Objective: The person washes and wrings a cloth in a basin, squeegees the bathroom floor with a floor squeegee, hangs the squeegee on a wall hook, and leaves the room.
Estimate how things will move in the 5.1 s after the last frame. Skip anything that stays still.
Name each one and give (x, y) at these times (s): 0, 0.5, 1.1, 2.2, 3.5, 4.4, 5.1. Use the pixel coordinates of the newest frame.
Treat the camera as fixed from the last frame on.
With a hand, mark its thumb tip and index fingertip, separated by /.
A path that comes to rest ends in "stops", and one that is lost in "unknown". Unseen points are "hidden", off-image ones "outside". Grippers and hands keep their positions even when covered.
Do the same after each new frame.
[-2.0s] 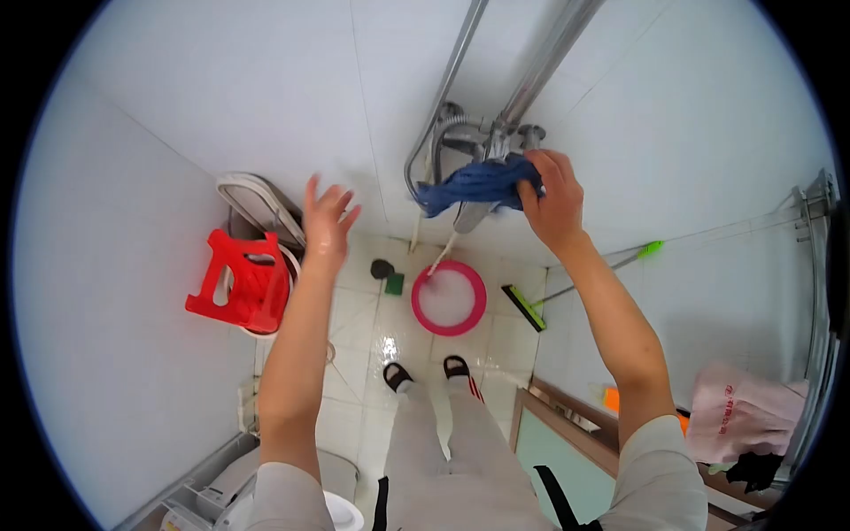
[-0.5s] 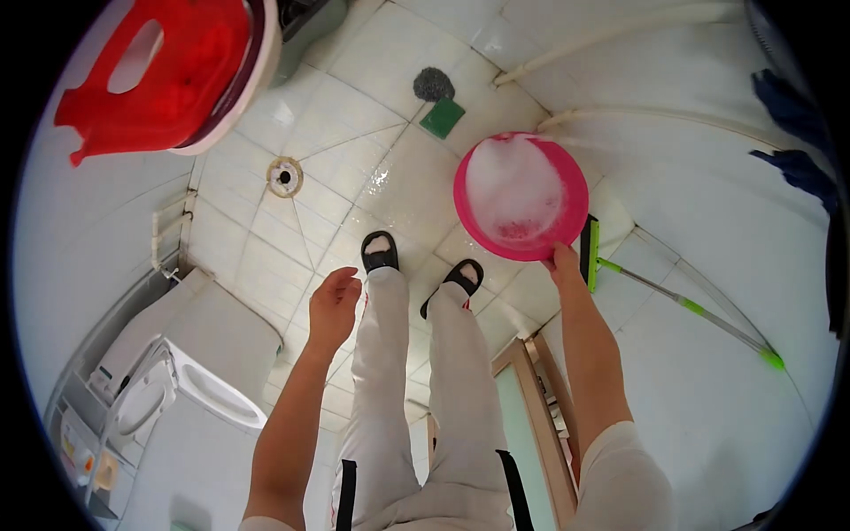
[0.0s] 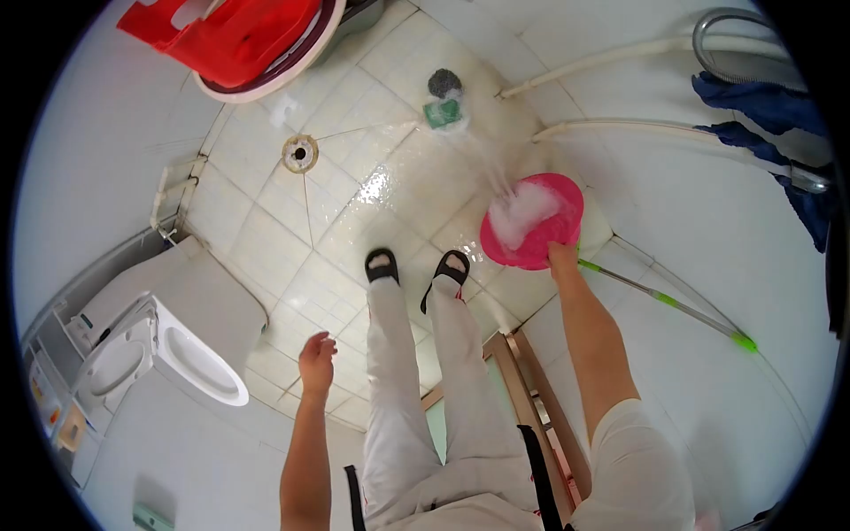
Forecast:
pink plastic basin: (533, 220) (503, 211) (547, 157) (602, 176) (660, 222) (599, 188) (589, 206)
left hand: (329, 342)/(329, 335) (327, 377)/(327, 371) (352, 343)/(355, 333) (521, 198)/(525, 190) (612, 146)/(592, 118) (495, 206)/(491, 200) (514, 244)/(513, 244)
right hand: (550, 241)/(553, 237) (475, 207)/(486, 209) (601, 216)/(598, 204) (718, 120)/(718, 139) (708, 295)/(703, 276) (686, 191)/(678, 194) (645, 230)/(644, 232)

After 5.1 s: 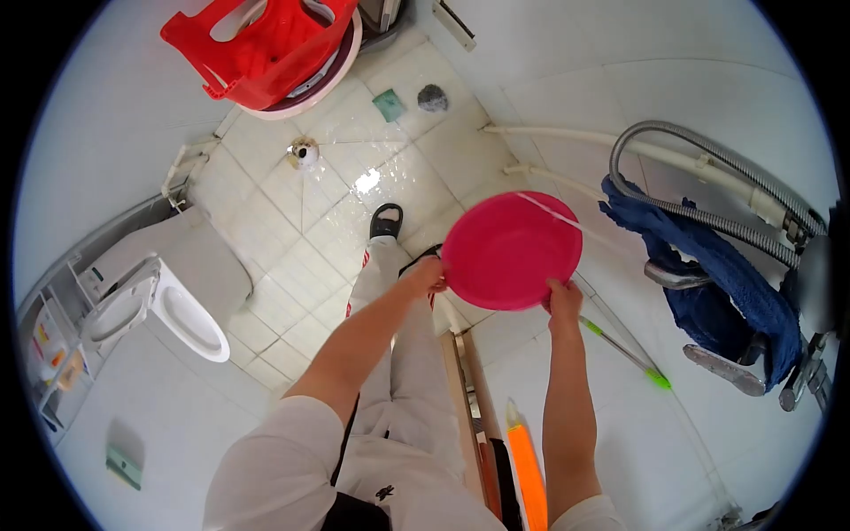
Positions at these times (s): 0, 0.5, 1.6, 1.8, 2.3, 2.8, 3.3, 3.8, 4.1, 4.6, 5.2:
pink plastic basin: (511, 251) (473, 182) (472, 175) stops
steel wool scourer: (432, 98) (432, 98) (432, 98) (432, 98) (388, 100) (434, 61) (420, 75) (430, 108) (405, 129) (480, 165) (480, 165)
green scouring pad: (388, 105) (388, 105) (388, 105) (388, 105) (378, 105) (410, 61) (400, 68) (410, 107) (393, 132) (474, 167) (474, 167)
left hand: (452, 268)/(453, 266) (355, 216)/(355, 210) (289, 263)/(289, 256) (287, 288)/(287, 285) (300, 298)/(300, 297) (295, 308)/(296, 307) (279, 321)/(280, 319) (276, 322)/(277, 319) (277, 312)/(278, 308) (290, 329)/(291, 323) (288, 419)/(284, 410)
right hand: (548, 277)/(549, 278) (478, 226)/(481, 221) (414, 176)/(418, 171) (418, 111)/(422, 100) (383, 103)/(383, 95) (402, 56)/(409, 44) (395, 63)/(406, 51) (407, 95)/(418, 83) (403, 117)/(409, 114) (497, 187)/(490, 187) (613, 207)/(614, 228)

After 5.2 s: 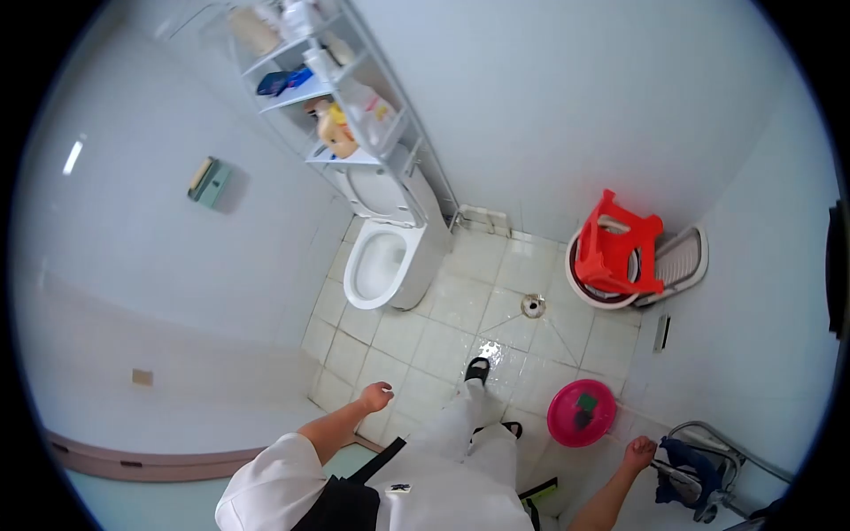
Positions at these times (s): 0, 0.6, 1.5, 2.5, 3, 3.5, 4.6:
large white detergent bottle: (369, 115) (369, 115) (326, 171) (559, 436) (610, 429) (621, 438) (636, 418)
white detergent bottle cap: hidden hidden (329, 141) (566, 481) outside outside outside
left hand: (391, 395)/(389, 389) (357, 280)/(356, 275) (310, 187)/(310, 181) (540, 440)/(560, 411) (606, 435)/(619, 410) (616, 449)/(630, 426) (666, 396)/(645, 400)
right hand: (652, 442)/(646, 452) (634, 402)/(631, 403) (505, 337)/(499, 343) (554, 493)/(572, 486) outside outside outside

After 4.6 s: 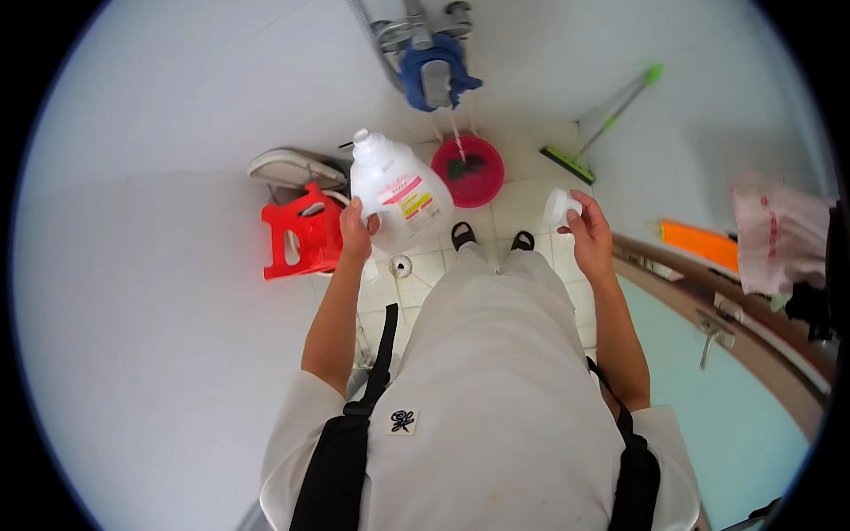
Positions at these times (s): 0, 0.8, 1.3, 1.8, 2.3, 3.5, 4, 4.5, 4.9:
large white detergent bottle: (398, 194) (378, 230) (368, 254) (352, 350) (321, 468) (281, 440) stops
white detergent bottle cap: (562, 208) (314, 130) (349, 200) (322, 324) (288, 470) hidden hidden hidden hidden
small bottle with floral label: (344, 480) (344, 480) (344, 480) (344, 480) (344, 480) (344, 480) (374, 445) (375, 243) (403, 155)
small white bottle cap: hidden hidden hidden hidden (315, 520) (315, 520) (329, 518) (227, 396) (251, 80)
left hand: (353, 198)/(371, 212) (313, 240)/(345, 257) (365, 265)/(371, 283) (355, 370)/(363, 373) (332, 479)/(339, 479) (324, 501)/(330, 507) (327, 497)/(330, 504) (291, 365)/(257, 373) (345, 134)/(287, 128)
right hand: (570, 213)/(571, 195) (323, 119)/(301, 118) (326, 191)/(348, 170) (330, 317)/(310, 314) (318, 426)/(293, 419) (348, 329)/(337, 315) (346, 347)/(336, 334) (259, 354)/(259, 347) (292, 100)/(307, 101)

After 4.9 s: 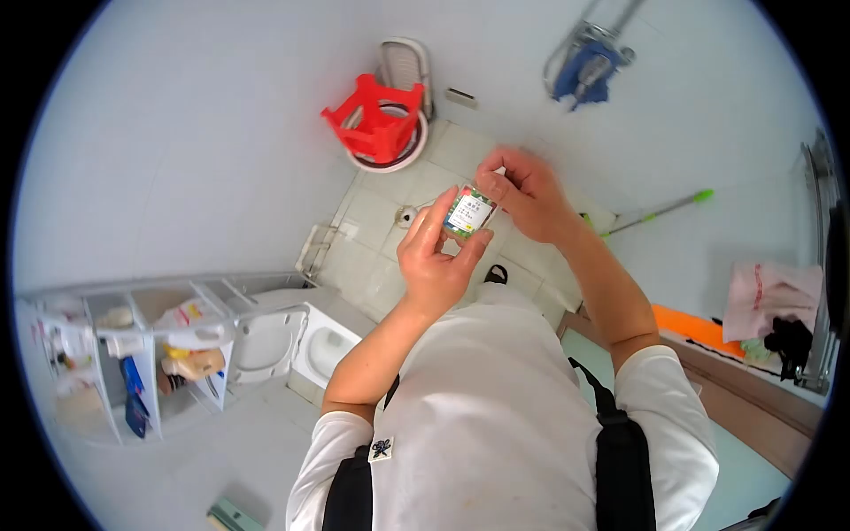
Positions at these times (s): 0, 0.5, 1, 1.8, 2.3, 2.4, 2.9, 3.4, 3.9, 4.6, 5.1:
small bottle with floral label: (469, 212) (608, 168) (621, 111) (588, 80) (602, 81) (603, 81) (602, 78) (601, 76) (591, 68) (534, 113) (396, 278)
small white bottle cap: (497, 177) (656, 147) (671, 93) (686, 146) (693, 178) (694, 181) (696, 188) (696, 184) (690, 172) (588, 77) (397, 288)
left hand: (483, 234)/(456, 188) (607, 190)/(600, 148) (608, 117)/(613, 112) (584, 84)/(592, 75) (599, 83)/(607, 75) (600, 83)/(608, 75) (600, 79)/(605, 72) (599, 76)/(605, 69) (589, 67)/(595, 61) (522, 110)/(536, 105) (397, 286)/(390, 264)
right hand: (482, 180)/(487, 187) (628, 156)/(621, 143) (642, 124)/(642, 118) (660, 169)/(663, 162) (664, 196)/(668, 189) (665, 198)/(668, 193) (667, 203)/(670, 198) (669, 200)/(672, 196) (665, 191)/(667, 187) (576, 113)/(571, 100) (406, 240)/(414, 262)

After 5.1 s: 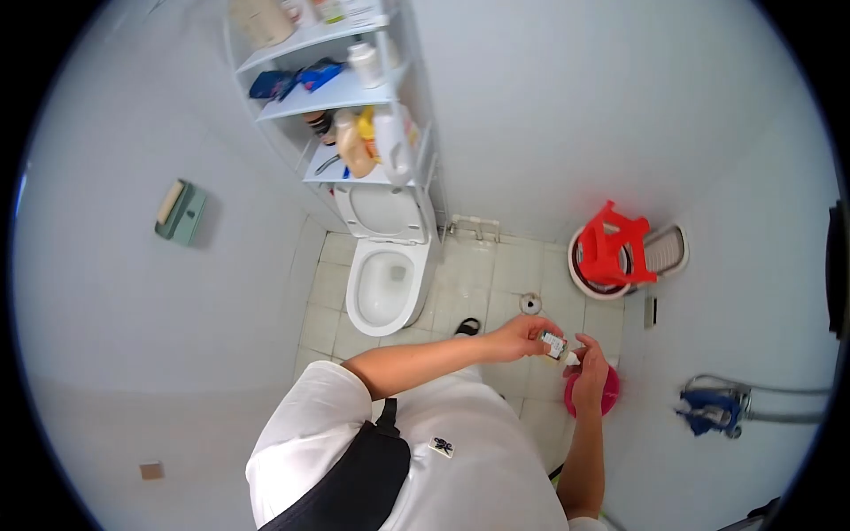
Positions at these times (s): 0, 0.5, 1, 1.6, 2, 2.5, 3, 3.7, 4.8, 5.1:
small bottle with floral label: (552, 345) (424, 255) (387, 230) (316, 168) (312, 152) hidden hidden hidden hidden hidden
small white bottle cap: (572, 358) (441, 265) (399, 230) (312, 171) hidden hidden hidden hidden hidden hidden
left hand: (549, 349)/(562, 337) (413, 257)/(423, 244) (379, 236)/(384, 223) (320, 172)/(312, 163) (316, 154)/(311, 148) (342, 161)/(335, 147) (448, 213)/(506, 156) (516, 309)/(514, 313) (517, 346)/(513, 345) (562, 381)/(561, 375)
right hand: (586, 344)/(567, 354) (443, 266)/(442, 268) (402, 222)/(403, 233) (403, 230)/(415, 222) (429, 265)/(447, 259) (460, 282)/(478, 275) (525, 347)/(539, 342) (595, 440)/(598, 440) (648, 519)/(639, 527) (639, 507)/(636, 508)

